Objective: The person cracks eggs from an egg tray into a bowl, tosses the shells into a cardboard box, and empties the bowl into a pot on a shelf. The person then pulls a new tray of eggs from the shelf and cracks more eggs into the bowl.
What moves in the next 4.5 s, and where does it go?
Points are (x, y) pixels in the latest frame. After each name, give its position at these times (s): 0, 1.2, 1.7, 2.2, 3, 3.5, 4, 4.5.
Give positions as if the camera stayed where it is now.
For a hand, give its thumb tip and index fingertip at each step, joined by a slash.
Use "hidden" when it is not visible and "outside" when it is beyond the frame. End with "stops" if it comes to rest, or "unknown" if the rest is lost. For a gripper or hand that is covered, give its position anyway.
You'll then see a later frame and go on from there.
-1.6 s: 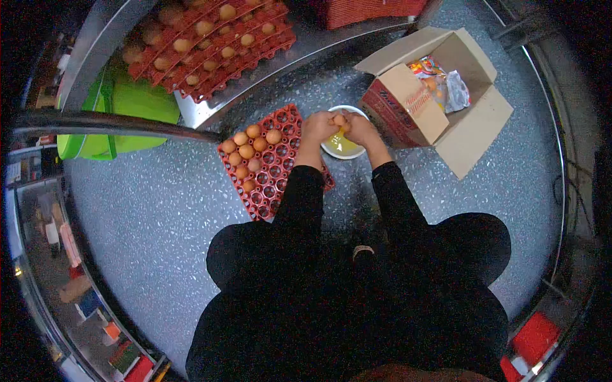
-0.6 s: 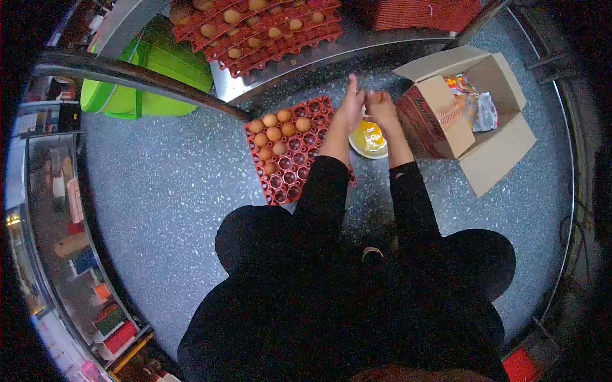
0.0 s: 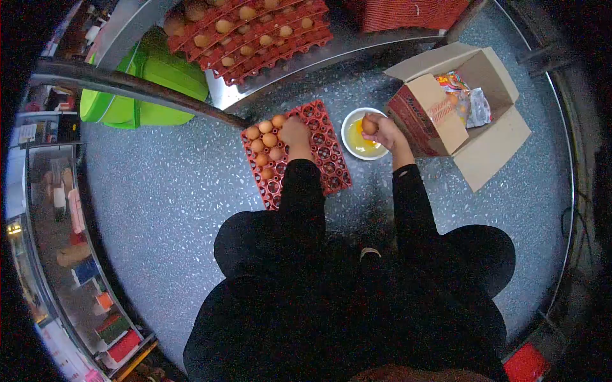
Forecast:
brown egg: (369, 125) (370, 118) hidden hidden hidden hidden (394, 113) (382, 122)
brown egg: hidden (357, 126) (365, 126) (364, 125) (432, 94) hidden hidden hidden
left hand: (299, 123)/(295, 123) (358, 115)/(365, 115) (368, 127)/(369, 123) (367, 134)/(366, 119) (432, 107)/(438, 86) (302, 102)/(290, 102) (285, 125)/(275, 124) (293, 131)/(280, 129)
right hand: (369, 114)/(364, 116) (366, 119)/(372, 109) (371, 129)/(372, 122) (372, 132)/(373, 122) (432, 104)/(444, 94) (440, 79)/(444, 72) (382, 96)/(382, 98) (369, 105)/(374, 114)

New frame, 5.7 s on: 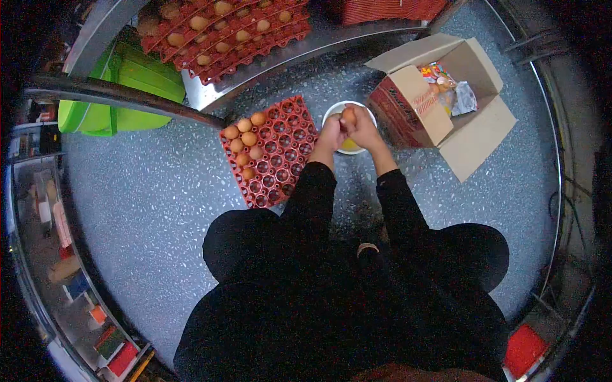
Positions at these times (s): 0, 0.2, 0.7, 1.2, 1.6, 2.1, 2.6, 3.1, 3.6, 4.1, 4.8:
brown egg: (348, 115) (350, 113) (362, 124) hidden hidden hidden hidden hidden hidden hidden hidden
brown egg: (342, 124) (343, 122) (344, 123) (350, 126) (350, 123) (350, 124) (346, 127) (345, 128) (352, 121) (352, 122) (444, 94)
left hand: (342, 112)/(351, 110) (341, 112)/(349, 111) (344, 115)/(350, 114) (349, 123)/(351, 119) (350, 121)/(351, 116) (352, 124)/(350, 125) (349, 123)/(347, 127) (349, 125)/(347, 127) (352, 132)/(354, 117) (348, 130)/(351, 120) (311, 66)/(302, 62)
right hand: (347, 119)/(349, 104) (350, 115)/(354, 101) (363, 111)/(356, 114) (355, 123)/(356, 122) (353, 123)/(355, 121) (349, 126)/(353, 124) (347, 126)/(353, 123) (345, 128)/(352, 125) (356, 127)/(360, 119) (351, 122)/(365, 119) (454, 78)/(462, 80)

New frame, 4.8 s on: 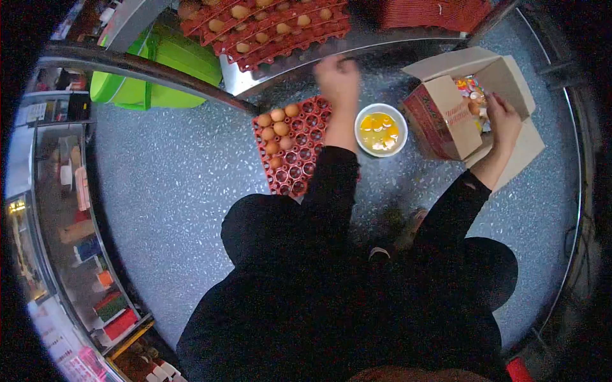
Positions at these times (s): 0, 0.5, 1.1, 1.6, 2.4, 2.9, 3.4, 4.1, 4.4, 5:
brown egg: (292, 111) (287, 102) (373, 120) (374, 125) (383, 123) stops
left hand: (348, 65)/(339, 61) (296, 104)/(290, 103) (371, 110)/(380, 111) (371, 112)/(382, 115) (381, 125)/(379, 120) (382, 130)/(377, 125) (382, 131)/(377, 122) (382, 129)/(379, 125) (382, 128)/(379, 123) (380, 127)/(374, 126)
right hand: (487, 94)/(495, 97) (401, 92)/(400, 94) (389, 112)/(396, 99) (385, 115)/(389, 107) (388, 126)/(387, 119) (381, 127)/(384, 120) stops

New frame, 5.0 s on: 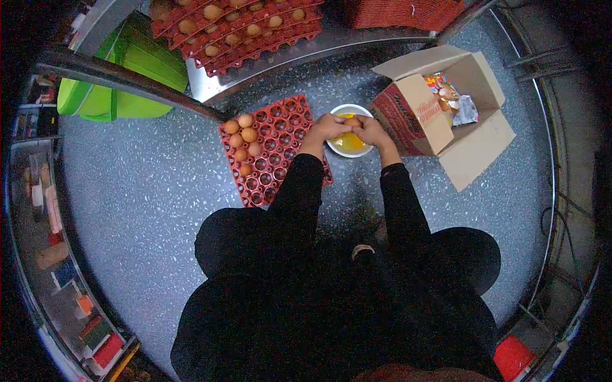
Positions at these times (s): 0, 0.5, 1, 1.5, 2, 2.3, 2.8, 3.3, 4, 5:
left hand: (351, 128)/(344, 126) (355, 126)/(351, 124) (353, 131)/(347, 130) (360, 133)/(353, 136) (354, 134)/(348, 130) (354, 133)/(347, 131) (356, 135)/(345, 129) (355, 137)/(344, 130) (352, 136)/(344, 128) (347, 133)/(346, 123)
right hand: (351, 129)/(355, 118) (354, 127)/(356, 121) (350, 129)/(357, 130) (354, 131)/(360, 129) (355, 135)/(354, 128) (354, 132)/(353, 122) (354, 133)/(354, 122) (354, 135)/(353, 122) (357, 133)/(355, 120) (370, 130)/(361, 118)

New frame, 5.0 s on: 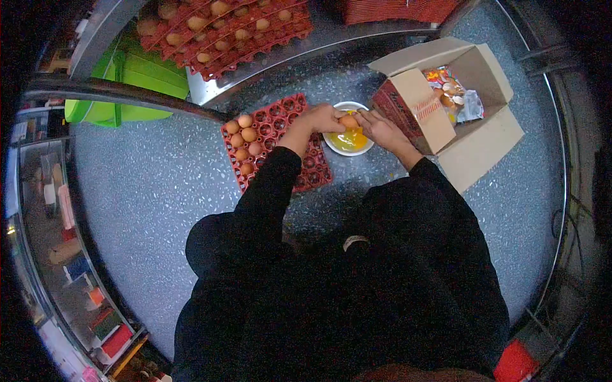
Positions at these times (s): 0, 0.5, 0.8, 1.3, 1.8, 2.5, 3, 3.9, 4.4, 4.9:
brown egg: hidden hidden hidden hidden (386, 81) (356, 131) (359, 132) (465, 97) (369, 108) (362, 117)
brown egg: (349, 121) (352, 105) (355, 103) (471, 80) (458, 99) stops
brown egg: (245, 120) (245, 120) (245, 120) (245, 120) (245, 120) hidden hidden (348, 117) stops
left hand: (342, 132)/(342, 122) (344, 115)/(349, 102) (350, 111)/(354, 101) (473, 98)/(458, 75) (369, 65)/(381, 71) (252, 117)/(248, 114) (251, 121)/(244, 116) (345, 107)/(354, 107) (343, 110)/(354, 109) (344, 112)/(353, 112)
right hand: (365, 129)/(356, 116) (371, 120)/(361, 101) (370, 116)/(362, 98) (477, 94)/(478, 80) (392, 90)/(392, 73) (352, 122)/(347, 122) (364, 123)/(353, 121) (456, 99)/(462, 93) (362, 115)/(369, 95) (358, 123)/(362, 106)

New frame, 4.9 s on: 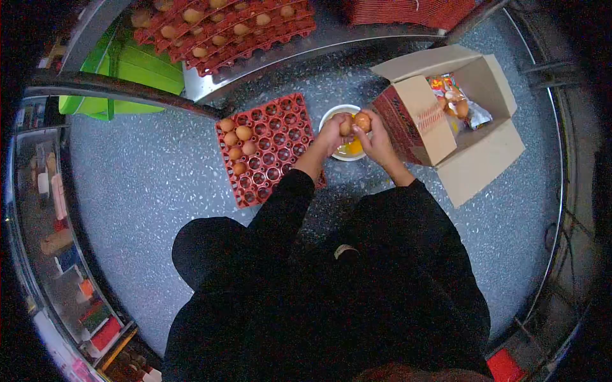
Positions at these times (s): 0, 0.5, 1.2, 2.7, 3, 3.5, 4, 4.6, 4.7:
brown egg: (361, 122) (367, 131) (465, 109) (463, 109) (463, 109) (463, 109) (463, 109) hidden hidden
brown egg: (344, 125) (346, 127) (349, 133) (351, 129) (351, 129) (354, 126) (363, 123) (481, 107) (481, 118)
left hand: (343, 116)/(352, 116) (347, 121)/(353, 118) (352, 125)/(354, 123) (352, 138)/(350, 123) (351, 135)/(348, 121) (347, 137)/(354, 116) (348, 129)/(372, 108) (459, 113)/(481, 89) (442, 102)/(454, 68)
right hand: (356, 129)/(362, 111) (369, 121)/(362, 117) (470, 102)/(472, 104) (354, 137)/(355, 128) (353, 138)/(355, 126) (360, 139)/(361, 121) (366, 134)/(370, 119) (476, 114)/(488, 99) (478, 119)/(492, 105)

